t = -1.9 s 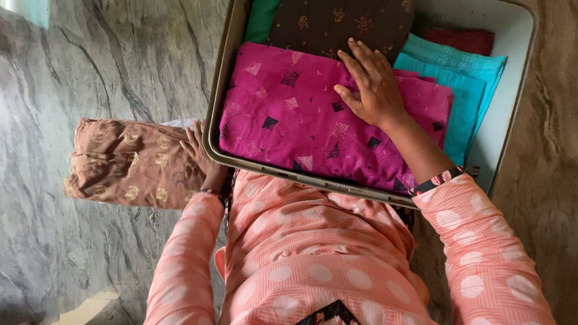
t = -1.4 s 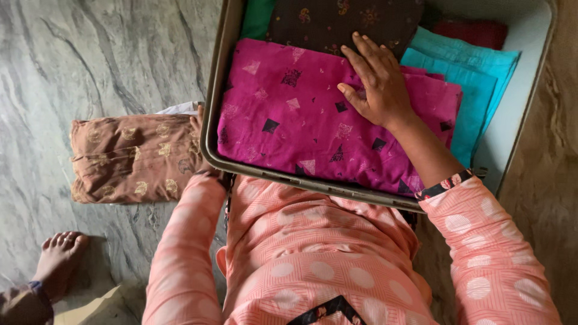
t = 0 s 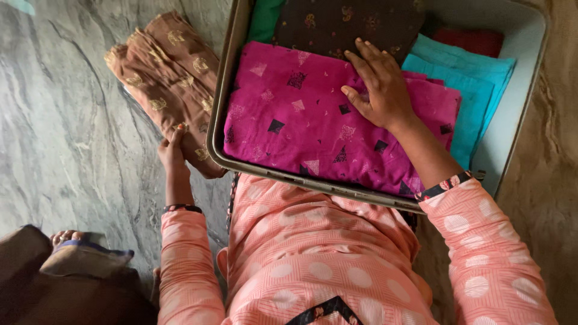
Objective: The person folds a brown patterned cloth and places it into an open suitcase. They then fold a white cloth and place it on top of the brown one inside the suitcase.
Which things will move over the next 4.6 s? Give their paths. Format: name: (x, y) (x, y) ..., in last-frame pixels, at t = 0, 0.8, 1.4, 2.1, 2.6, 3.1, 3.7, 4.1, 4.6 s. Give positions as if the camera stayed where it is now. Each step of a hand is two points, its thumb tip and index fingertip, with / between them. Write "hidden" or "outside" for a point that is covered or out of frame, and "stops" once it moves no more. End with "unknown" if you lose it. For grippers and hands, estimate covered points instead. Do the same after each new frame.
brown cloth with gold pattern: (172, 90) (121, 88) (326, 108) (305, 93) (293, 96) (309, 100) (305, 106) (298, 116) (300, 108)
left hand: (179, 128)/(174, 131) (138, 93)/(103, 66) (300, 151)/(292, 103) (268, 125)/(242, 81) (245, 128)/(202, 84) (224, 139)/(177, 93) (233, 139)/(204, 101) (228, 143)/(183, 107) (225, 133)/(191, 99)
right hand: (341, 89)/(349, 53) (354, 80)/(358, 47) (469, 42)/(457, 41) (321, 89)/(338, 41) (374, 71)/(407, 34) (224, 141)/(195, 108) (307, 59)/(317, 12) (402, 77)/(433, 45) (236, 172)/(232, 121)

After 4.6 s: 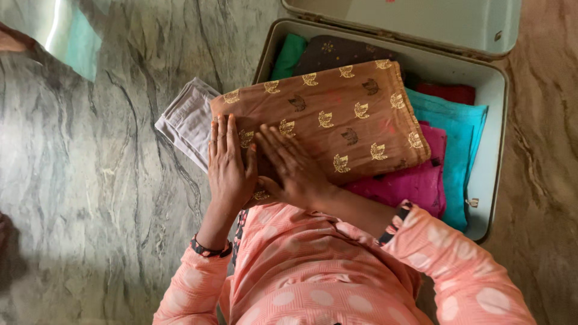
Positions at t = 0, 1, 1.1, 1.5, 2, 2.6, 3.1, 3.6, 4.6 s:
brown cloth with gold pattern: (316, 126) (314, 136) (315, 137) (318, 137) (317, 132) (312, 130) (316, 128) (317, 110) (334, 124)
left hand: (251, 146)/(227, 115) (257, 153)/(232, 123) (256, 155)/(231, 125) (253, 158)/(232, 127) (253, 150)/(212, 122) (240, 128)/(217, 105) (232, 129)/(233, 126) (239, 131)/(216, 92) (270, 146)/(266, 112)
right hand: (258, 179)/(259, 134) (348, 122)/(366, 85) (294, 136)/(304, 95) (296, 118)/(303, 83) (395, 103)/(415, 80) (396, 104)/(420, 85) (393, 112)/(409, 88) (418, 105)/(438, 66) (380, 126)/(388, 92)

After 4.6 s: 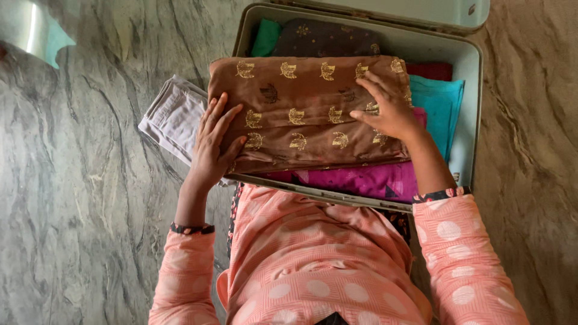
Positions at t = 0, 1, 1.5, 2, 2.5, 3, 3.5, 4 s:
left hand: (246, 137)/(238, 104) (274, 81)/(255, 48) (274, 80)/(255, 49) (274, 80)/(255, 49) (275, 80)/(255, 49) (273, 82)/(256, 50) (265, 125)/(255, 89) (282, 99)/(265, 60)
right hand: (355, 114)/(360, 80) (285, 93)/(300, 60) (325, 84)/(351, 57) (377, 87)/(402, 73) (303, 87)/(320, 53) (344, 80)/(365, 56) (391, 96)/(409, 81) (392, 96)/(408, 85)

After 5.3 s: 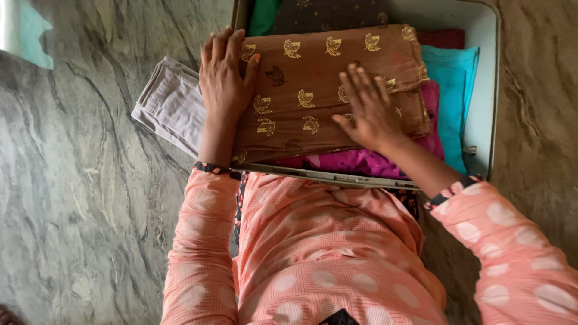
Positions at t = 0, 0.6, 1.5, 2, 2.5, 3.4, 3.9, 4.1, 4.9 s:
brown cloth with gold pattern: (321, 93) (325, 94) (325, 93) (336, 90) (379, 80) (309, 50) (352, 59) (371, 48) (365, 63)
left hand: (255, 56)/(238, 30) (254, 56)/(206, 28) (253, 89)/(224, 70) (266, 84)/(240, 41) (373, 109)/(367, 52) (228, 98)/(261, 74) (275, 57)/(265, 34) (288, 53)/(278, 20) (271, 58)/(248, 29)
right hand: (334, 117)/(346, 73) (410, 94)/(440, 65) (415, 93)/(420, 83) (420, 90)/(424, 78) (343, 135)/(389, 66) (501, 9)/(508, 15) (438, 62)/(441, 51) (460, 59)/(466, 55) (393, 36)/outside

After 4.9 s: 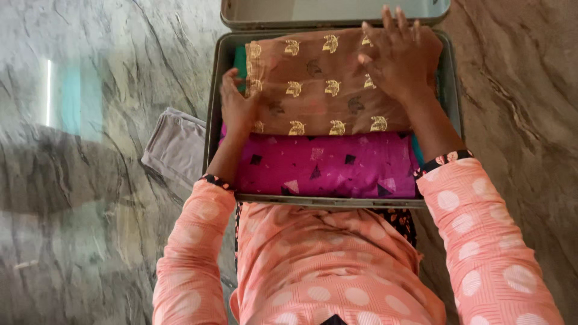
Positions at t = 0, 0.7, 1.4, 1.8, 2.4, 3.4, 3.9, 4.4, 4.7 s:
brown cloth with gold pattern: (341, 84) (341, 92) (344, 96) (347, 92) (345, 98) (343, 89) stops
folded white cloth: (177, 146) (177, 146) (177, 146) (177, 146) (177, 146) (177, 146) (184, 151) (156, 152) (56, 100)
left hand: (257, 89)/(235, 68) (317, 73)/(305, 38) (308, 73)/(282, 47) (307, 70)/(268, 43) (309, 71)/(276, 37) (150, 123)/(137, 115) (209, 176)/(189, 187) (175, 165)/(164, 160) (127, 152)/(108, 137)
right hand: (361, 58)/(367, 23) (363, 84)/(369, 52) (393, 67)/(423, 35) (389, 69)/(426, 35) (374, 76)/(405, 36) (358, 90)/(362, 61) stops

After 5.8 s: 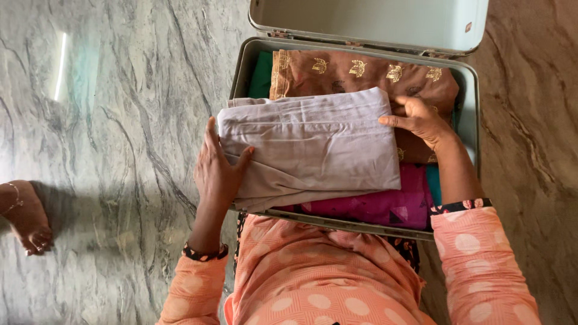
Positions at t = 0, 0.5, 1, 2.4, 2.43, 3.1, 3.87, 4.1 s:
folded white cloth: (309, 149) (327, 133) (332, 117) stops
left hand: (253, 150)/(208, 117) (238, 125)/(226, 87) (332, 80)/(317, 41) (284, 87)/(252, 57) (284, 87)/(254, 56) (316, 118)/(312, 85) (311, 113)/(310, 85) (309, 113)/(308, 84)
right hand: (381, 121)/(378, 106) (424, 104)/(420, 92) (375, 93)/(392, 66) (396, 90)/(426, 67) (394, 90)/(425, 65) (315, 153)/(314, 114) (317, 146)/(320, 107) (305, 171)/(293, 138)

